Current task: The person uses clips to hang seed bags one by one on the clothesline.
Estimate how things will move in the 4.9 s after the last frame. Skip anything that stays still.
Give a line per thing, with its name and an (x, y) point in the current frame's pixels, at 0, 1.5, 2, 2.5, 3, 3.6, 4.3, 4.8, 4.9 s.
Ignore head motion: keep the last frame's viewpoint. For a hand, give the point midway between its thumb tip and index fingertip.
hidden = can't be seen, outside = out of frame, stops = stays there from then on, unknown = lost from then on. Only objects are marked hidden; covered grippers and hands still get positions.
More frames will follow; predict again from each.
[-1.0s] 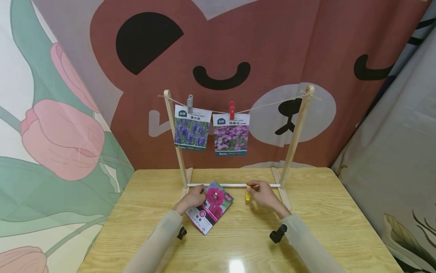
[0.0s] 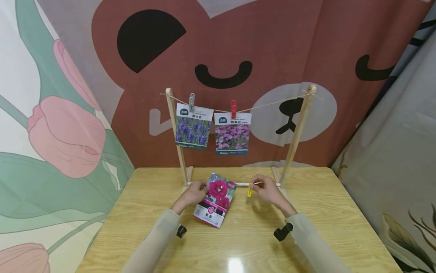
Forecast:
seed bag with large magenta flower: (215, 200) (225, 189) (225, 188) (226, 186) (229, 183) (232, 181) (236, 179) (239, 179) (240, 179)
yellow clip: (250, 191) (253, 185) (254, 182) (257, 181) (260, 178) (263, 175) (268, 172) (271, 172) (272, 171)
left hand: (211, 189) (216, 183) (216, 180) (217, 179) (219, 177) (222, 173) (226, 172) (229, 171) (230, 171)
right hand: (252, 186) (256, 179) (256, 176) (259, 174) (263, 172) (266, 170) (271, 168) (275, 168) (275, 168)

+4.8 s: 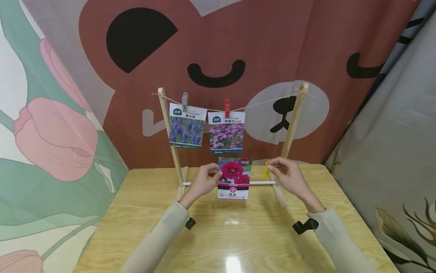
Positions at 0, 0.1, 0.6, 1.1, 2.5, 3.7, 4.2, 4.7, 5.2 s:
seed bag with large magenta flower: (234, 179) (235, 179) (240, 176) (244, 174) (255, 174) (252, 165) (252, 165) (251, 164) (252, 161)
yellow clip: (266, 171) (267, 170) (271, 166) (275, 162) (282, 153) (285, 145) (285, 142) (282, 142) (282, 138)
left hand: (224, 171) (225, 171) (229, 170) (233, 167) (241, 164) (241, 159) (241, 158) stops
right hand: (270, 166) (270, 166) (275, 163) (279, 158) (288, 149) (290, 140) (290, 137) (287, 137) (287, 133)

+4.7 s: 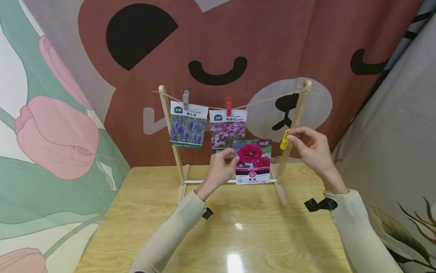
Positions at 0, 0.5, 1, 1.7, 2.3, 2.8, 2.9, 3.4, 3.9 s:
seed bag with large magenta flower: (253, 162) (254, 160) (255, 158) (256, 153) (257, 150) (258, 147) stops
yellow clip: (285, 140) (284, 136) (284, 132) (284, 123) (283, 116) (283, 110) (283, 109) (282, 105) (279, 101)
left hand: (241, 155) (242, 154) (243, 151) (244, 147) (245, 143) (247, 141) stops
right hand: (290, 136) (290, 131) (289, 126) (289, 117) (287, 108) (288, 101) (288, 99) (287, 95) (284, 90)

